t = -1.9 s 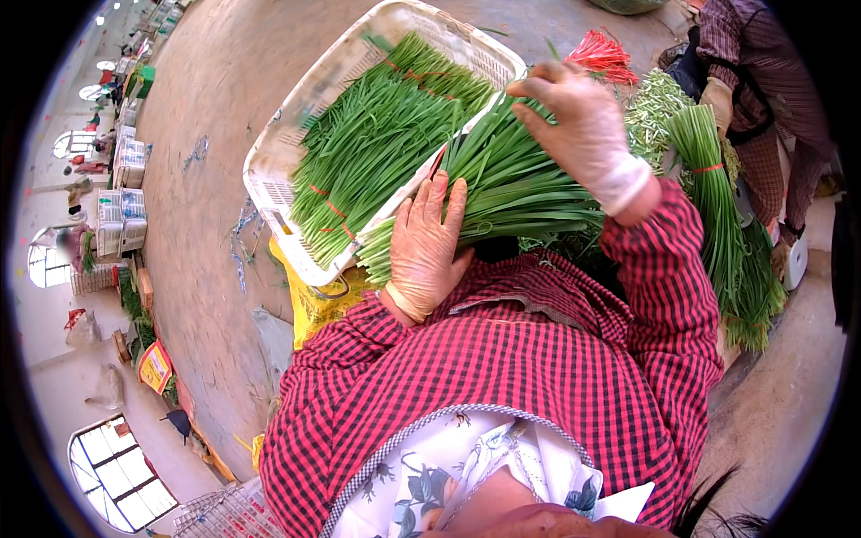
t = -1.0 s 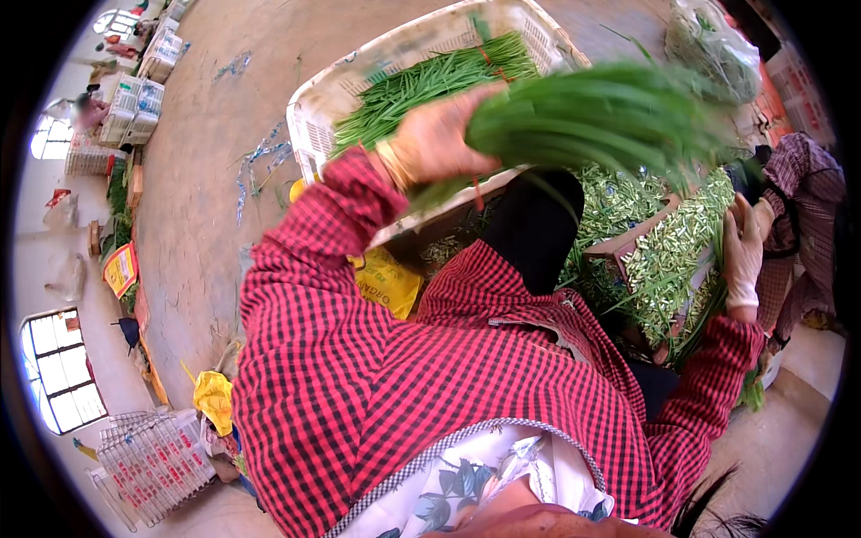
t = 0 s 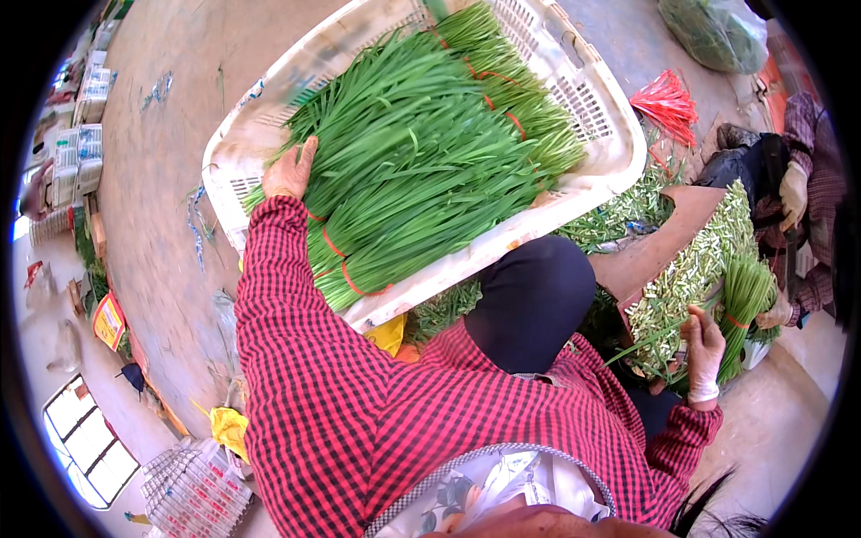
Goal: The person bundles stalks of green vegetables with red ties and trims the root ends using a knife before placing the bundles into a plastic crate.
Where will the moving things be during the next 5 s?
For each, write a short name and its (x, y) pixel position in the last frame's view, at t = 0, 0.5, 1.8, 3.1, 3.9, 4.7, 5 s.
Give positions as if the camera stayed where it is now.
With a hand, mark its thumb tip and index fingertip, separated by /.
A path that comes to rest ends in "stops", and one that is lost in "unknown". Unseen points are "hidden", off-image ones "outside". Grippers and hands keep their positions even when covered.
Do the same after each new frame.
bundle of green chives with red tie: (740, 316) (728, 331) (736, 329) (707, 314) (698, 285) (693, 311) (679, 320)
left hand: (311, 140)/(296, 147) (343, 110)/(329, 92) (708, 311)/(712, 290) (683, 321)/(692, 290) (746, 274)/(742, 238) (686, 265)/(686, 239) (649, 223)/(664, 224)
right hand: (690, 321)/(690, 309) (726, 368)/(731, 358) (700, 388)/(714, 386) (711, 287)/(736, 267) (647, 318)/(662, 265) (724, 296)/(734, 271) (706, 315)/(712, 300)

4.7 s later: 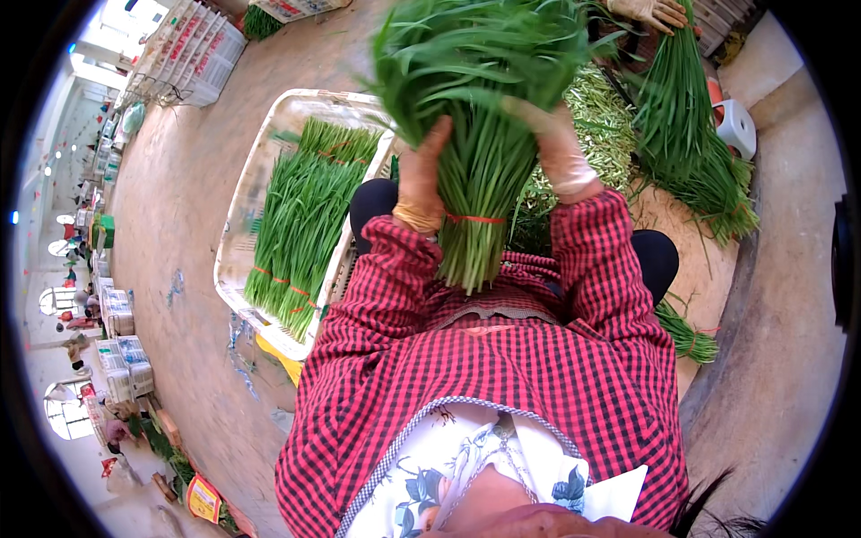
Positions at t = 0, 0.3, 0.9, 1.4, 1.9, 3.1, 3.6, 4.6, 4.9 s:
bundle of green chives with red tie: (478, 134) (484, 154) (465, 156) (429, 158) (462, 215) (403, 212) (413, 204) (432, 195) (440, 195)
left hand: (443, 123)/(446, 112) (409, 135)/(431, 124) (407, 123)/(445, 114) (407, 167)/(441, 168) (392, 188)/(427, 199) (378, 179)/(370, 165) (404, 178)/(386, 155) (434, 176)/(405, 147) (444, 179)/(410, 149)
right hand: (511, 97)/(512, 77) (558, 131)/(560, 118) (485, 185)/(463, 192) (478, 190)/(478, 139) (497, 239)/(447, 165) (382, 154)/(376, 136) (328, 90)/(334, 106) (401, 115)/(410, 126) outside

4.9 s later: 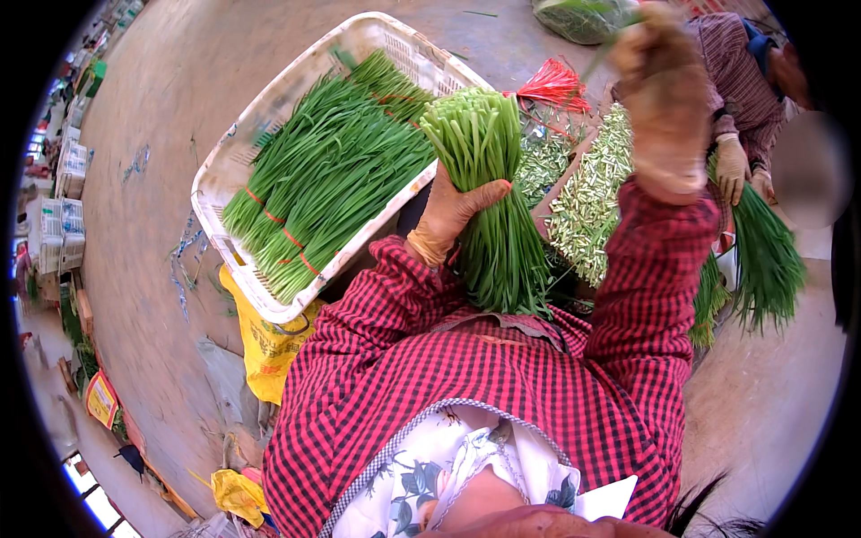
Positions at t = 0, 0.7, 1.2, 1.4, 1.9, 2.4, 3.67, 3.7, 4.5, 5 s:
bundle of green chives with red tie: (285, 148) (285, 148) (285, 148) (285, 148) (305, 164) (316, 178) (308, 134) stops
bundle of green chives with red tie: (494, 199) (506, 189) (483, 193) (481, 183) (438, 6) (289, 141) (304, 110) stops
left hand: (507, 189)/(482, 143) (493, 169)/(475, 137) (447, 158)/(464, 143) (435, 148)/(453, 137) (272, 173)/(266, 194) (282, 178)/(281, 191) (313, 131)/(295, 119) (324, 119)/(308, 106) (489, 160)/(479, 164) (501, 168)/(490, 191)
right hand: (666, 27)/(649, 13) (494, 194)/(496, 160) (458, 196)/(464, 159) (457, 184)/(470, 141) (431, 15)/outside (288, 148)/(263, 126) (656, 279)/(661, 273) (663, 301)/(668, 298) (593, 338)/(587, 337) (683, 276)/(668, 306)

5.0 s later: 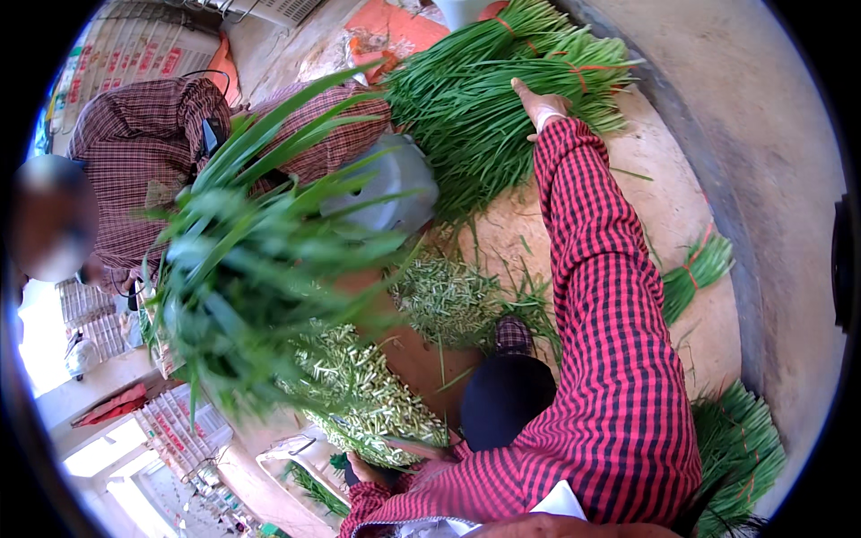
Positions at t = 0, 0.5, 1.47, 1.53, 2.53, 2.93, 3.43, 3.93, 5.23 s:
bundle of green chives with red tie: (518, 105) (538, 148) outside outside (342, 481) (342, 480) (334, 496) (338, 516) (320, 485)
knife with wooden handle: (397, 441) (397, 441) (356, 414) (358, 402) (350, 468) (360, 449) (344, 422) hidden outside
left hand: (347, 445)/(373, 428) (352, 448)/(372, 432) outside outside (377, 425)/(346, 411) (379, 425)/(354, 414) (365, 446)/(332, 428) (389, 503)/(345, 504) (313, 482)/(309, 467)
right hand: (514, 85)/(569, 107) (582, 140)/(581, 125) (406, 425)/(394, 401) (406, 413)/(397, 389) (406, 469)/(409, 458) (416, 450)/(423, 436) (384, 408)/(392, 386) (355, 465)/(359, 463) (365, 441)/(358, 428)

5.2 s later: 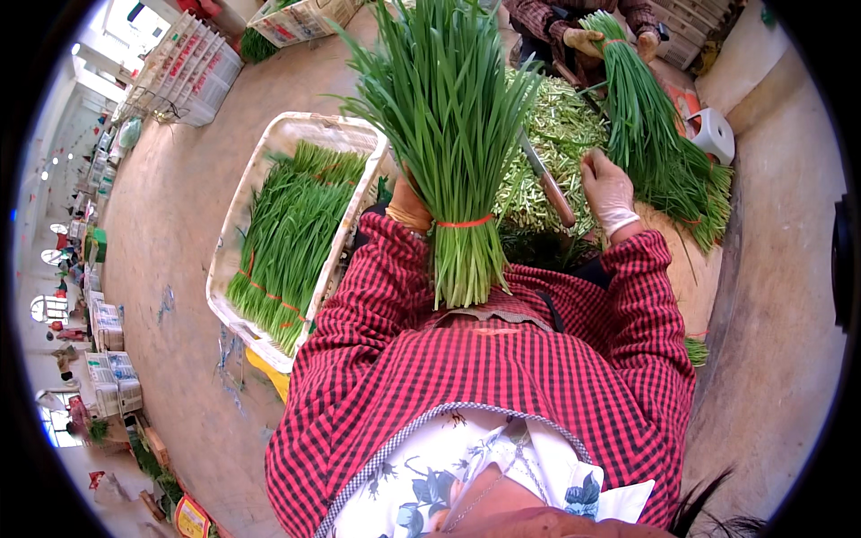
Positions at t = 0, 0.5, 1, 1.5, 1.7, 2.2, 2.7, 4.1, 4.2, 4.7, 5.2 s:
bundle of green chives with red tie: (451, 148) (488, 141) (464, 154) (475, 157) (477, 157) (476, 151) (468, 146) (484, 124) (498, 136) (471, 155) (475, 161)
left hand: (409, 148)/(444, 135) (465, 129)/(469, 123) (418, 149)/(449, 144) (430, 156)/(458, 152) (430, 155)/(460, 151) (442, 136)/(462, 135) (422, 132)/(443, 126) (480, 123)/(479, 114) (475, 125)/(475, 117) (441, 137)/(452, 131) (440, 135)/(465, 126)
right hand: (574, 168)/(581, 159) (551, 131)/(548, 125) (623, 133)/(611, 116) (557, 109)/(550, 89) (545, 118)/(538, 98) (609, 90)/(624, 65) (535, 178)/(545, 167) (504, 128)/(508, 108) (518, 121)/(522, 107) (584, 145)/(577, 145) (518, 168)/(520, 150)

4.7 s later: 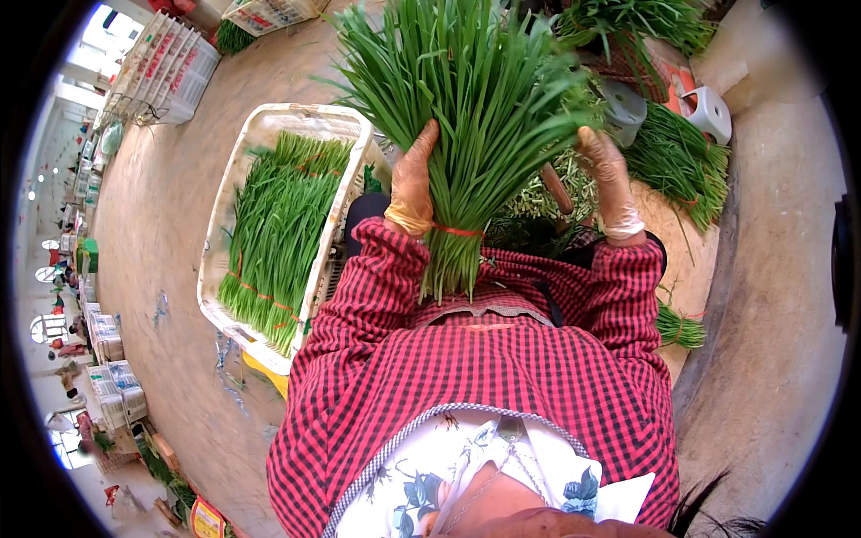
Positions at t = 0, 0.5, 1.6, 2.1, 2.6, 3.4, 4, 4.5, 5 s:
bundle of green chives with red tie: (464, 141) (469, 148) (474, 150) (474, 145) (464, 144) (461, 140) (449, 146) (452, 142) (435, 141)
left hand: (431, 123)/(443, 116) (430, 122)/(457, 111) (444, 124)/(467, 116) (444, 118)/(458, 110) (433, 117)/(447, 109) (437, 114)/(440, 102) (380, 116)/(411, 104) (401, 115)/(428, 104) (390, 111)/(414, 97)
right hand: (585, 130)/(576, 128) (516, 157)/(518, 137) (489, 136)/(497, 118) (516, 150)/(520, 140) (601, 124)/(604, 120) (573, 126)/(577, 117) (519, 205)/(509, 178) (485, 174)/(500, 145) (466, 195)/(460, 184)

